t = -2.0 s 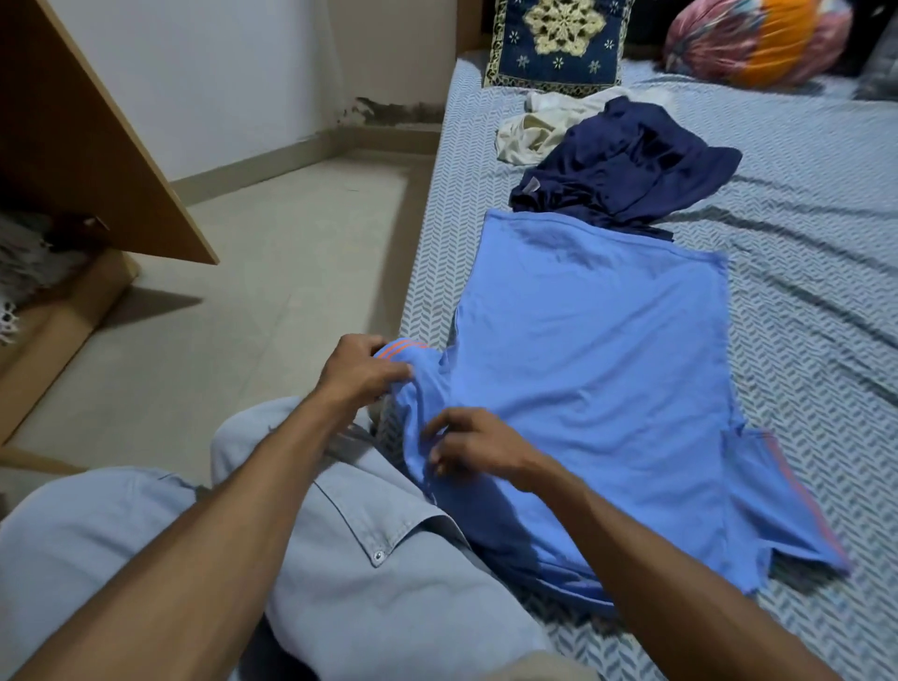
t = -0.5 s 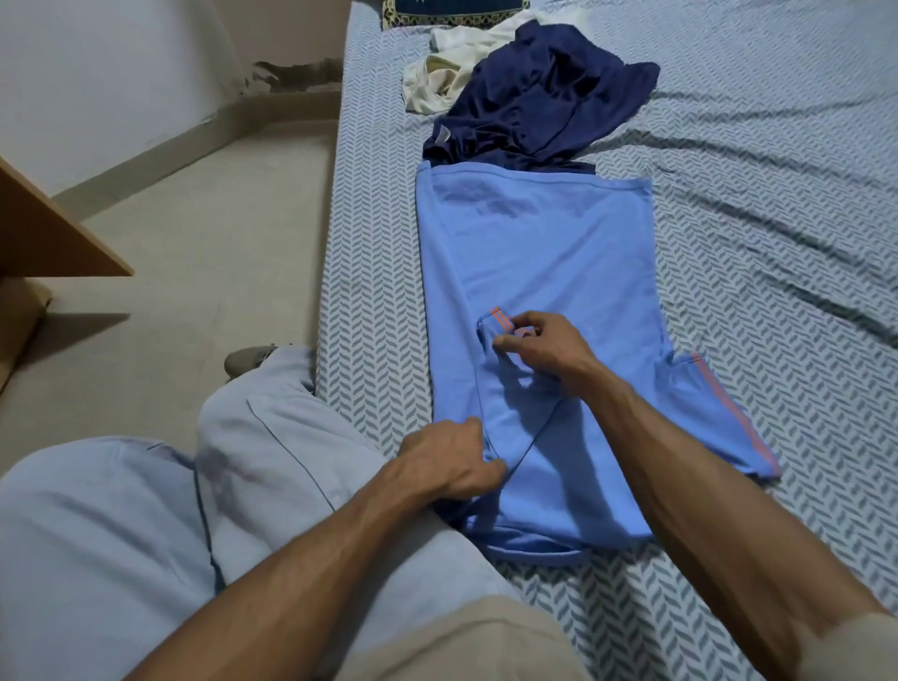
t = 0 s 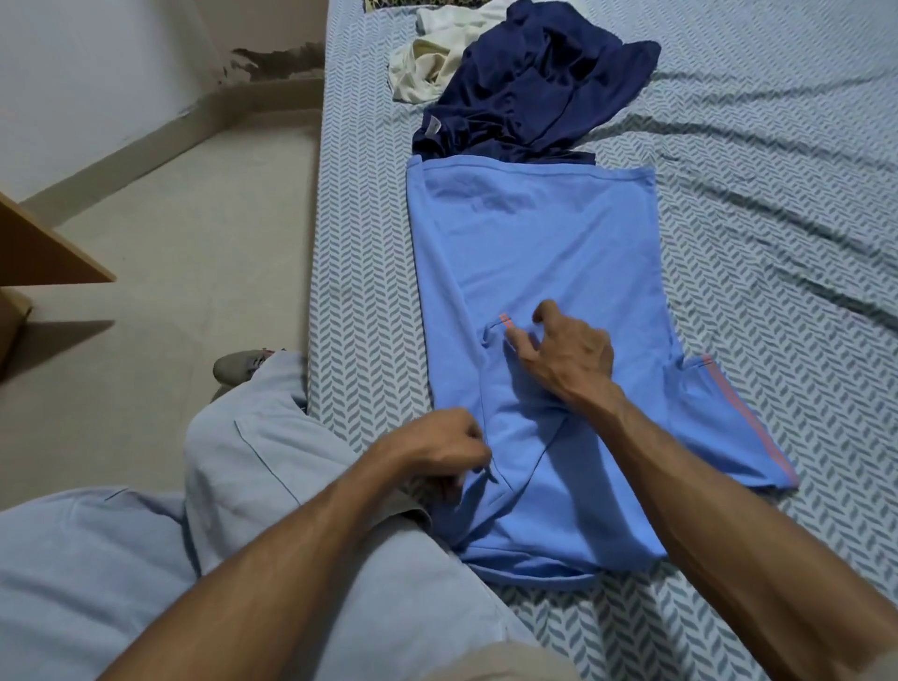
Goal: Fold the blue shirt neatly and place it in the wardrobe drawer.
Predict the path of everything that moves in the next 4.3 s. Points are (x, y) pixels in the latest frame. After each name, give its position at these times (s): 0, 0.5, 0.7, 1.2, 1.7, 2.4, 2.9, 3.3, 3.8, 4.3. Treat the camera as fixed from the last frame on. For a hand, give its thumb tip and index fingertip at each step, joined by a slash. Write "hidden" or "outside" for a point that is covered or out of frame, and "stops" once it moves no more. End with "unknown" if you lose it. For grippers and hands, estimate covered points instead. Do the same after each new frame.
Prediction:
light blue polo shirt: (550, 372) (560, 342) (558, 329) (566, 322) (570, 329) (561, 377) (552, 386) (561, 384) (562, 373) (529, 382)
left hand: (474, 457)/(469, 468) (439, 222)/(419, 212) (434, 183)/(408, 165) (453, 122)/(457, 140) (488, 166)/(493, 161) (475, 478)/(436, 480) (428, 537)/(408, 503) (498, 417)/(485, 406) (558, 377)/(561, 400) (502, 414)/(497, 407)
right hand: (515, 325)/(540, 321) (475, 336)/(491, 333) (476, 338)/(484, 330) (498, 330)/(509, 329) (495, 328)/(508, 333) (497, 352)/(536, 364) (536, 398)/(569, 379) (731, 435)/(795, 432) (609, 377)/(620, 370) (570, 481)/(549, 434)

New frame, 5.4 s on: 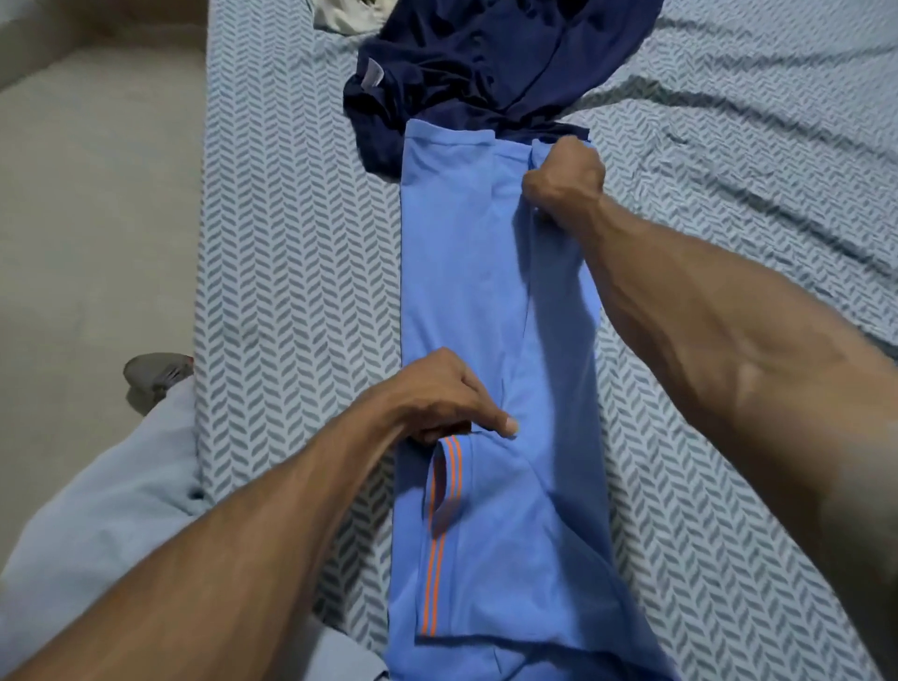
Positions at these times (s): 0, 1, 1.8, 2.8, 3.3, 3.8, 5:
light blue polo shirt: (512, 421) (489, 382) (490, 355) (494, 444) (494, 435) (500, 458) (511, 583)
left hand: (517, 433)/(490, 432) (425, 172)/(402, 173) (426, 129)/(415, 114) (408, 237)/(394, 259) (432, 217)/(416, 224) (421, 210)/(403, 196) (398, 485)/(378, 472)
right hand: (541, 176)/(555, 166) (566, 172)/(577, 175) (561, 140)/(560, 132) (564, 251)/(589, 263) (572, 224)/(595, 242) (591, 217)/(594, 217) (619, 506)/(629, 489)

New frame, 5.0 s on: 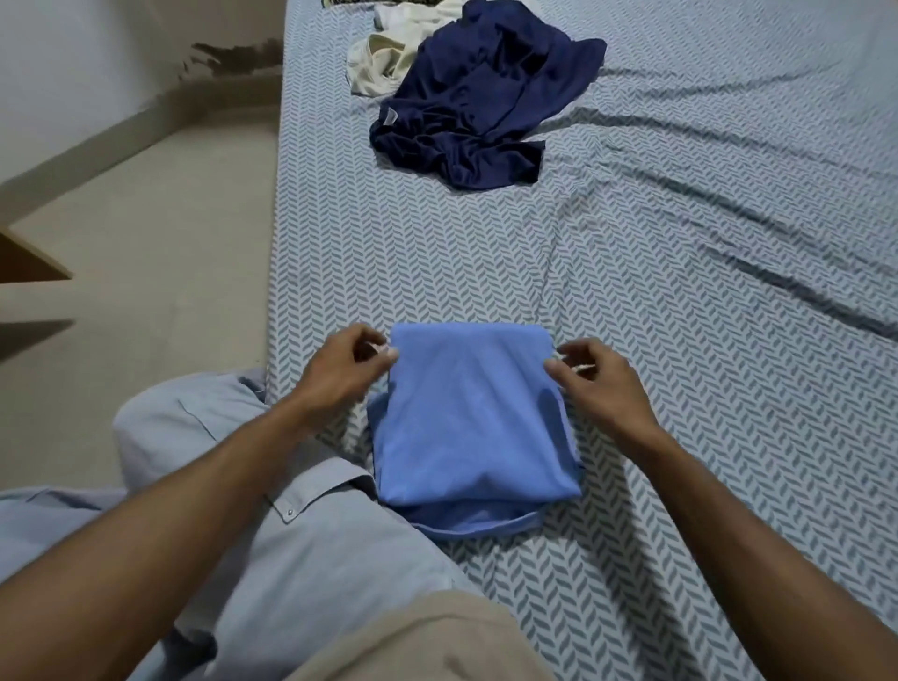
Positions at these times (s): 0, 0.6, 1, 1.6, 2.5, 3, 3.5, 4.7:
light blue polo shirt: (474, 421) (474, 421) (463, 351) (430, 331) (423, 382) (427, 396) (430, 383) (445, 380)
left hand: (398, 352)/(385, 349) (439, 384)/(396, 368) (405, 366)/(406, 332) (354, 371)/(376, 343) (346, 291)/(364, 284) (364, 286)/(381, 286) (365, 297)/(390, 289) (499, 285)/(499, 290)
right hand: (545, 362)/(558, 359) (491, 385)/(527, 361) (512, 360)/(504, 336) (475, 381)/(472, 336) (397, 312)/(405, 316) (397, 342)/(415, 341) (436, 300)/(421, 307) (511, 377)/(524, 376)

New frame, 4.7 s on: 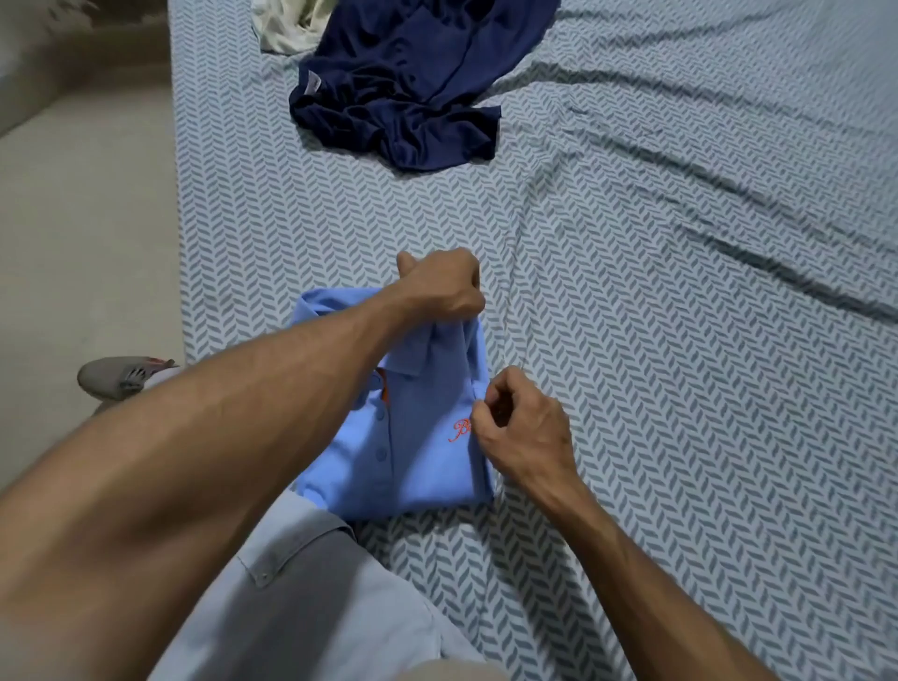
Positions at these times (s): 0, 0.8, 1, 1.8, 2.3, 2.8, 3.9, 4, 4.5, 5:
light blue polo shirt: (407, 414) (406, 418) (411, 415) (382, 422) (385, 422) (384, 425) (388, 429) (389, 429) (389, 424) (386, 410)
left hand: (461, 295)/(461, 299) (479, 314)/(471, 315) (489, 316)/(469, 312) (283, 430)/(279, 430) (324, 493)/(308, 498) (308, 479)/(300, 488) (314, 502)/(277, 507) (308, 511)/(279, 512) (303, 517)/(295, 515) (320, 487)/(292, 494)
right hand: (482, 405)/(496, 404) (491, 399)/(508, 433) (486, 403)/(500, 432) (315, 324)/(276, 338) (303, 349)/(301, 353) (337, 389)/(314, 393) (305, 384)/(307, 360) (311, 362)/(307, 354) (289, 359)/(283, 336) (464, 446)/(495, 453)

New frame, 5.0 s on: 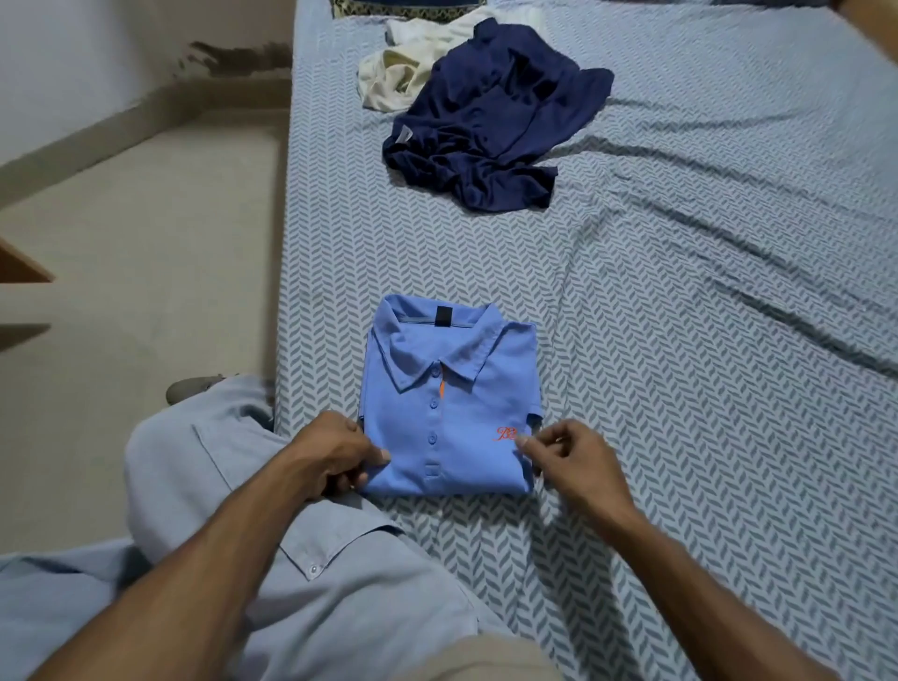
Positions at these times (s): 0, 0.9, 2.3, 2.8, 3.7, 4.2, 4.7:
light blue polo shirt: (449, 400) (451, 413) (116, 310) outside hidden hidden hidden
left hand: (384, 462)/(363, 462) (370, 474)/(354, 475) (79, 250)/(103, 235) outside unknown
right hand: (515, 437)/(539, 451) (528, 479)/(536, 495) (246, 225)/(277, 161) outside unknown

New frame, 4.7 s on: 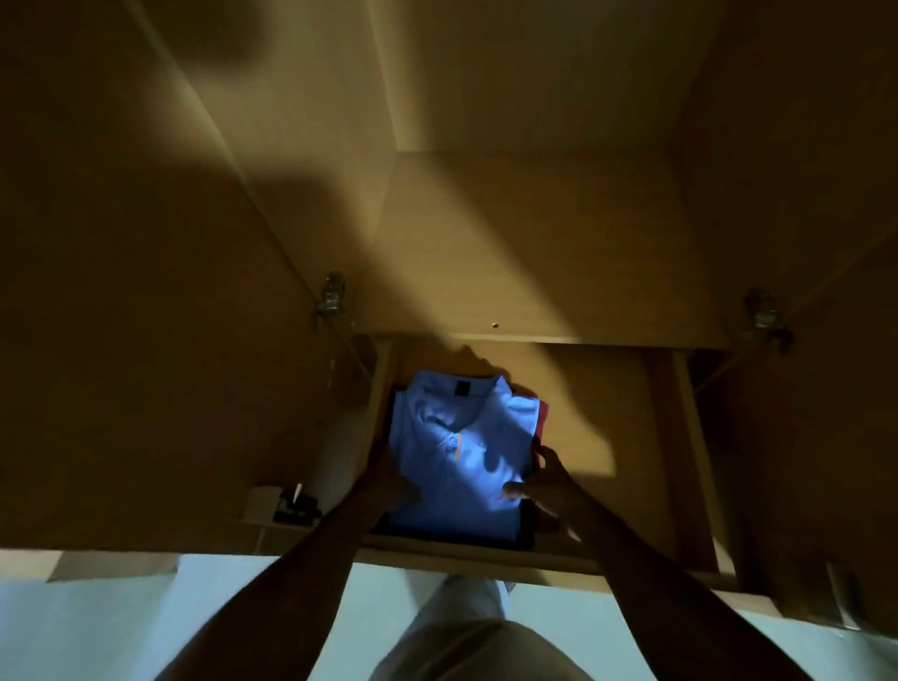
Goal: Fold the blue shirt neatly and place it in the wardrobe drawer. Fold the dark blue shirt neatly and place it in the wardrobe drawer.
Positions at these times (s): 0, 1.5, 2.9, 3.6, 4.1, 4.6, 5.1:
light blue polo shirt: (460, 458) (439, 512) hidden hidden hidden hidden hidden
left hand: (413, 488)/(383, 447) (619, 637)/(623, 606) outside outside outside outside outside
right hand: (508, 502)/(522, 449) outside outside outside outside outside outside

